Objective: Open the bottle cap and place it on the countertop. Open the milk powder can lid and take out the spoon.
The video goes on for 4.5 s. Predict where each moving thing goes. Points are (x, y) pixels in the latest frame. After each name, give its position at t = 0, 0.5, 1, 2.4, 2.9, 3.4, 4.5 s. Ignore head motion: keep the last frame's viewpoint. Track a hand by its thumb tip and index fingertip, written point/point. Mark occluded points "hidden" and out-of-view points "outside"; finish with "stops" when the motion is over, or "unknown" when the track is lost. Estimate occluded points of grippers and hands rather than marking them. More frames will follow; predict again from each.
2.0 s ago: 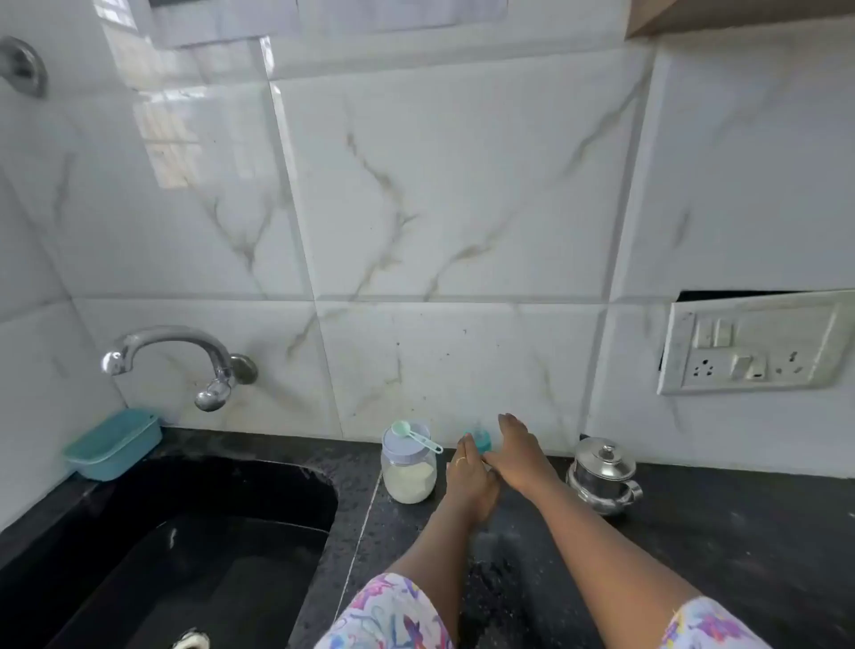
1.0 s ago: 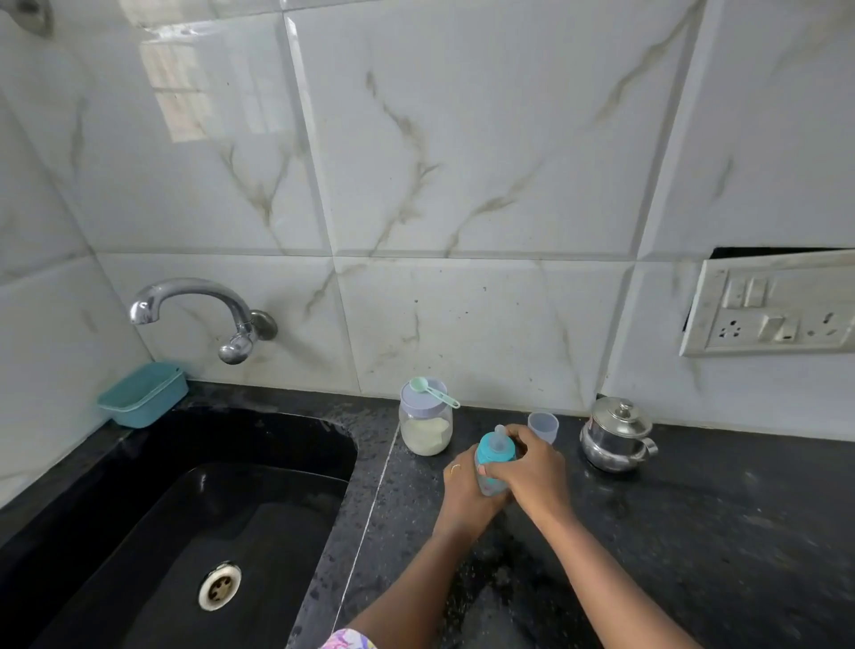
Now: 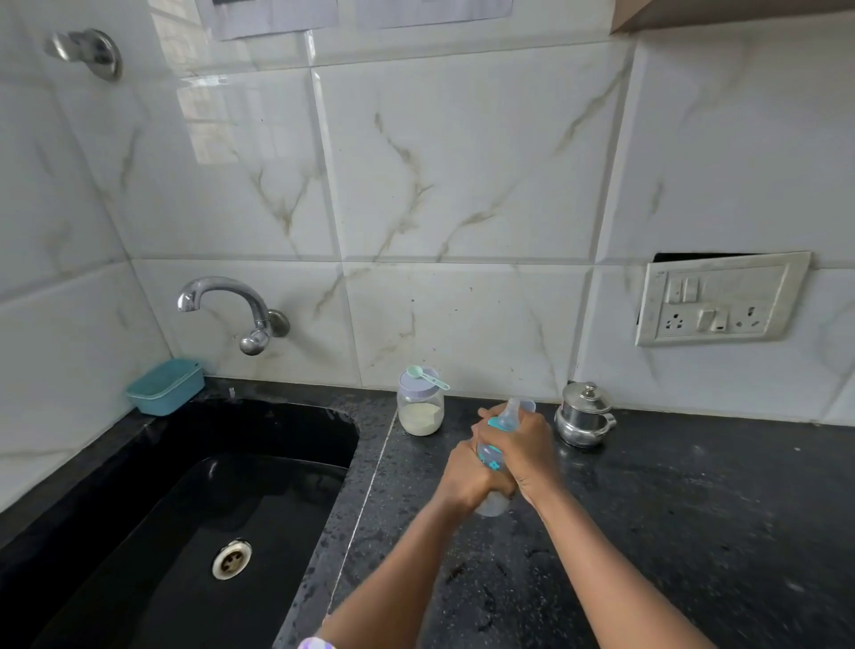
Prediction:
translucent baby bottle: (492, 482) (488, 463) (501, 455) (476, 491) stops
turquoise bottle cap with nipple: (504, 424) (507, 430) (520, 439) (530, 462) (542, 509) stops
left hand: (514, 496)/(511, 475) (508, 478)/(498, 450) (519, 476)/(507, 441) (489, 509)/(477, 472) (473, 526)/(472, 470) (425, 457)/(419, 412) (442, 419)/(405, 390)
right hand: (475, 428)/(479, 418) (480, 378)/(488, 401) (486, 420)/(516, 428) (530, 483)/(519, 452) (540, 528)/(539, 477) (486, 435)/(496, 404) (451, 378)/(451, 377)

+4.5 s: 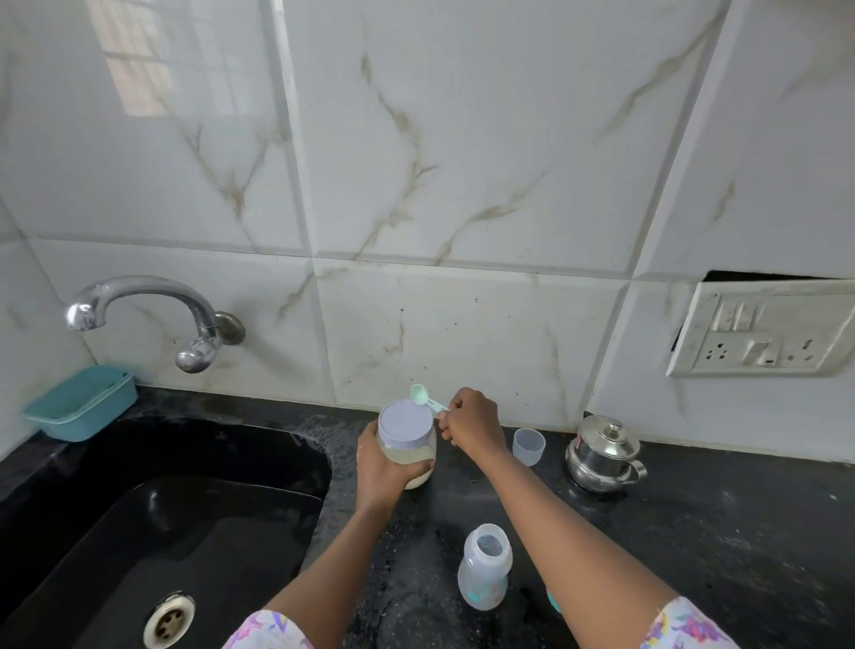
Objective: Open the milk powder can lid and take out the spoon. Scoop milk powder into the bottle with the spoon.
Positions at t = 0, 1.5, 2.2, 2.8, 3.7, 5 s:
clear milk powder jar: (409, 455) (423, 499) (424, 500) (444, 496) (423, 487) (423, 489)
lavender jar lid: (405, 423) (436, 482) (434, 481) (460, 456) (527, 530) (549, 561)
mint green measuring spoon: (430, 400) (450, 378) (457, 407) (425, 391) (517, 464) (431, 505)
left hand: (437, 465)/(390, 423) (448, 527)/(421, 454) (447, 529)/(423, 460) (468, 528)/(427, 441) (446, 532)/(410, 449) (438, 529)/(410, 448)
right hand: (448, 412)/(450, 414) (402, 446)/(432, 400) (384, 465)/(436, 430) (481, 463)/(437, 422) (499, 528)/(504, 484) (466, 519)/(451, 523)

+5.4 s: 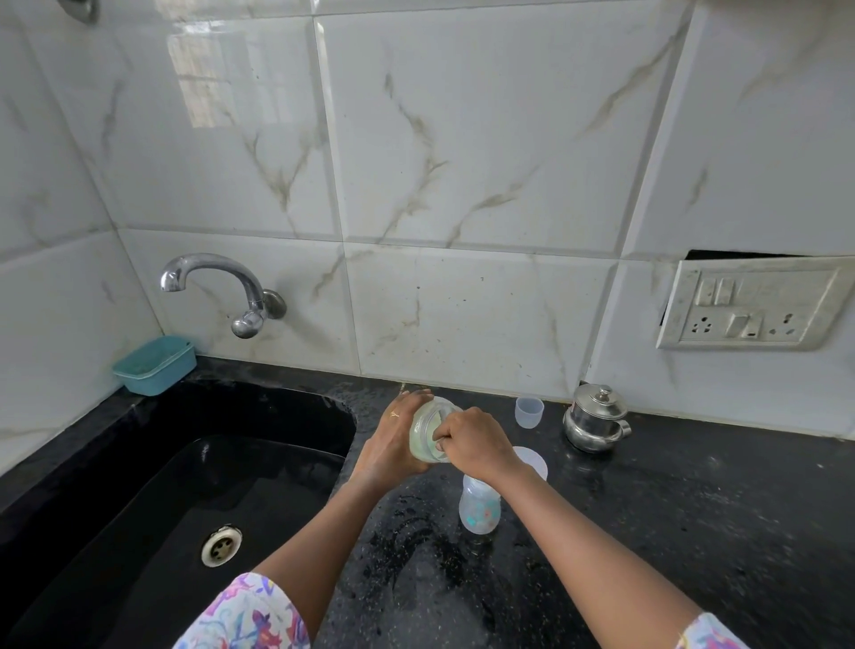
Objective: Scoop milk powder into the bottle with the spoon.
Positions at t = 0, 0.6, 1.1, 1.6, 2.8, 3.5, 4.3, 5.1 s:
clear milk powder jar: (432, 431) (429, 427) (431, 431) (435, 426) (420, 437) (414, 442) stops
mint green measuring spoon: (436, 439) (442, 425) (447, 409) (440, 433) (449, 411) (497, 439) (497, 468) (496, 464)
left hand: (445, 459)/(427, 394) (439, 461)/(420, 400) (451, 459)/(416, 404) (452, 457)/(427, 393) (450, 462)/(403, 411) (469, 486)/(440, 446) (499, 511)/(481, 467) (499, 526)/(477, 464)
right hand: (441, 433)/(431, 432) (469, 420)/(461, 422) (473, 414)/(469, 414) (455, 422)/(444, 423) (474, 414)/(469, 415) (527, 443)/(526, 445) (517, 451)/(506, 456) (518, 455)/(511, 458)

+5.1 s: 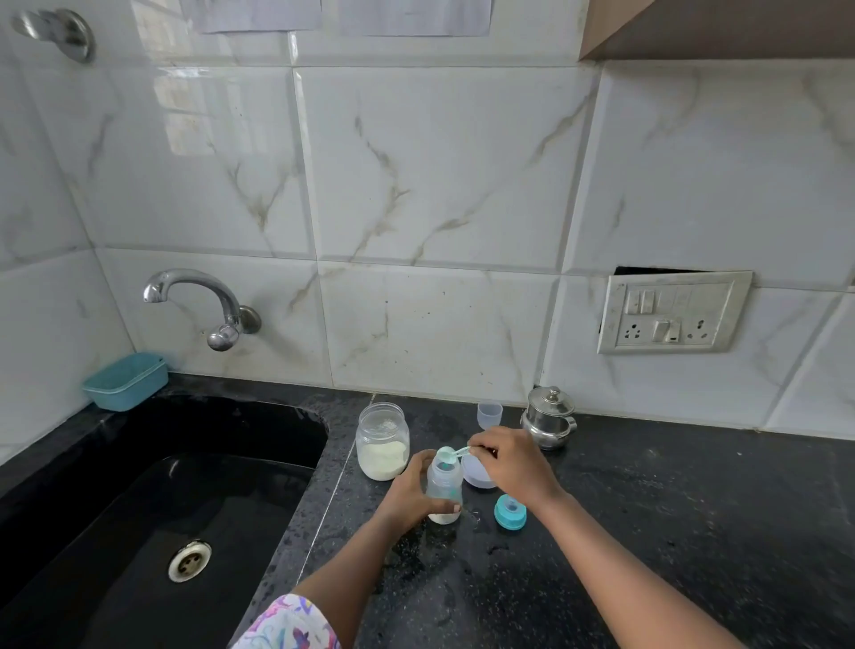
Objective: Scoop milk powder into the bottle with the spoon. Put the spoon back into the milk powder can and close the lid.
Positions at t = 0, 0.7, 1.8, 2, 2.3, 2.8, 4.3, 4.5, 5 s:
clear milk powder jar: (382, 443) (382, 443) (386, 450) (385, 451) (385, 450) (384, 451) (376, 452) (384, 438) (397, 402)
lavender jar lid: (480, 470) (480, 470) (369, 414) (372, 417) (374, 418) (374, 415) (367, 419) (380, 406) (393, 378)
mint green measuring spoon: (456, 454) (473, 419) (362, 383) (363, 385) (359, 387) (375, 383) (367, 384) (372, 375) (403, 356)
left hand: (459, 512)/(440, 459) (396, 455)/(358, 418) (405, 451)/(374, 421) (403, 455)/(371, 419) (402, 453)/(370, 415) (401, 452)/(370, 409) (406, 443)/(371, 412) (404, 445)/(377, 405) (411, 407)/(387, 377)
right hand: (475, 444)/(469, 448) (490, 435)/(474, 433) (357, 430)/(361, 392) (363, 436)/(363, 396) (366, 436)/(363, 403) (352, 430)/(377, 398) (353, 423)/(370, 398) (357, 412)/(373, 392) (421, 367)/(422, 362)

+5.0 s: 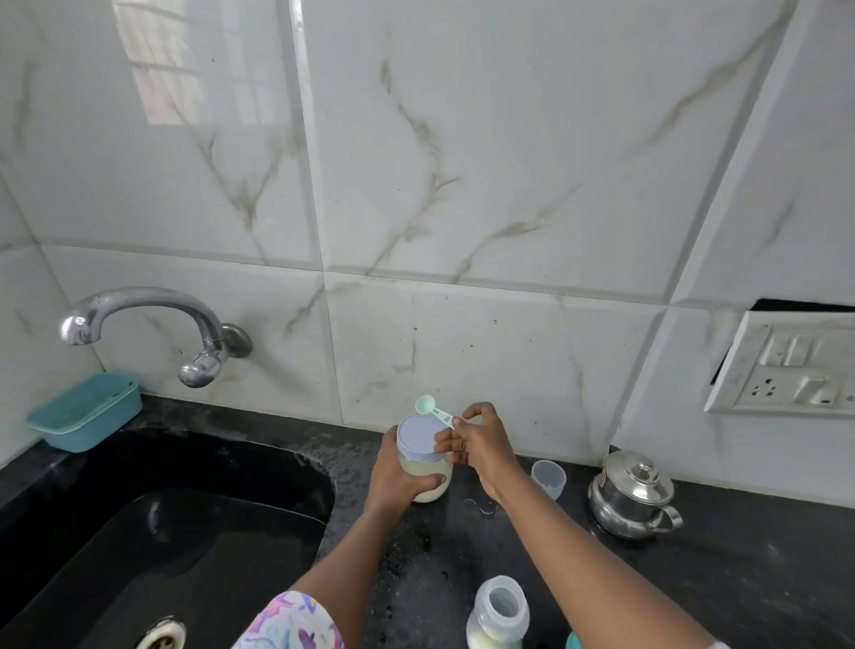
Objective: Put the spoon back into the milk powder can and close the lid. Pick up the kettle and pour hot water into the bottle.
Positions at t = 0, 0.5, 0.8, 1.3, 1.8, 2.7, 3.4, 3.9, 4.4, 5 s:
translucent baby bottle: (498, 618) (498, 618) (498, 618) (498, 618) (494, 613) (500, 581) stops
mint green measuring spoon: (437, 411) (431, 427) stops
small steel kettle: (632, 496) (632, 496) (632, 496) (632, 496) (632, 500) (616, 518) (626, 528) (620, 523) (626, 503) (632, 491)
left hand: (446, 480)/(413, 430) (452, 484)/(413, 431) (443, 497)/(405, 449) (512, 607)/(479, 532) outside/(503, 591) (539, 629)/(518, 556) (555, 642)/(506, 543) (537, 617)/(513, 534) (525, 612)/(506, 526) (516, 619)/(508, 539)
right hand: (460, 422)/(463, 418) (449, 432)/(452, 445) (479, 433)/(487, 453) (612, 507)/(636, 516) (630, 493)/(644, 514) (627, 472)/(685, 496) (618, 461)/(705, 474) (603, 456)/(692, 461) (594, 441)/(688, 427) (587, 425)/(692, 404)

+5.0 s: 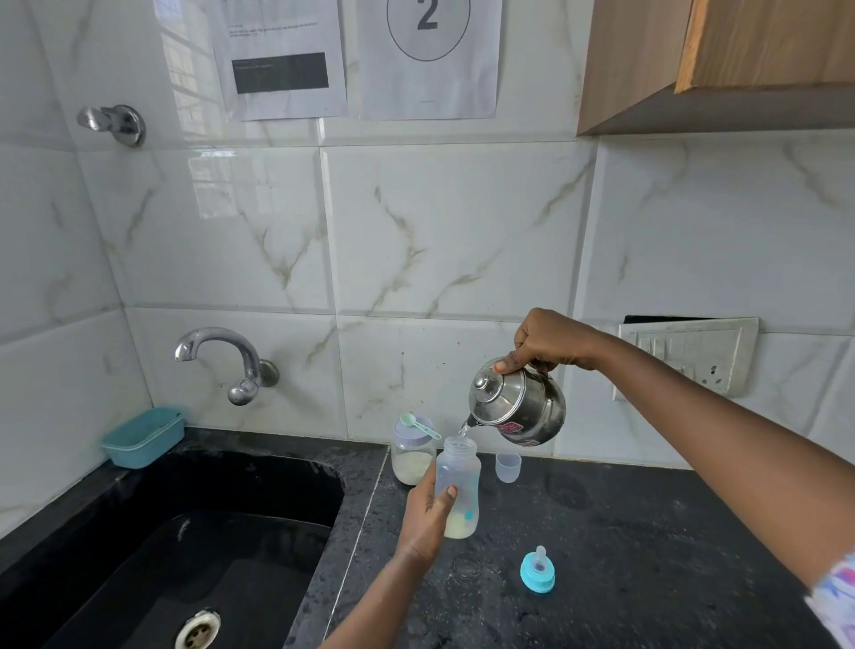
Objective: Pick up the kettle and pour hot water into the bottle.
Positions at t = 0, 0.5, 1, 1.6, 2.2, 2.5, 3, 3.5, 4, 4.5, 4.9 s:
small steel kettle: (517, 403) (519, 398) (521, 396) (522, 395) (525, 388) (528, 386) (529, 383) (530, 377) (534, 379) (533, 369) (534, 366)
left hand: (462, 483)/(462, 458) (467, 484)/(464, 460) (469, 483)/(462, 461) (480, 483)/(468, 466) (473, 486)/(468, 458) (478, 488)/(470, 456) (476, 487)/(469, 456) (471, 490)/(462, 453) (475, 492)/(467, 459) stops
right hand: (494, 373)/(537, 351) (495, 369)/(538, 344) (495, 367)/(539, 343) (495, 366)/(537, 340) (496, 357)/(539, 333) (499, 358)/(540, 328) (499, 353)/(541, 325) (498, 350)/(540, 320) (498, 355)/(540, 324) (499, 345)/(543, 314) (498, 341)/(542, 311)

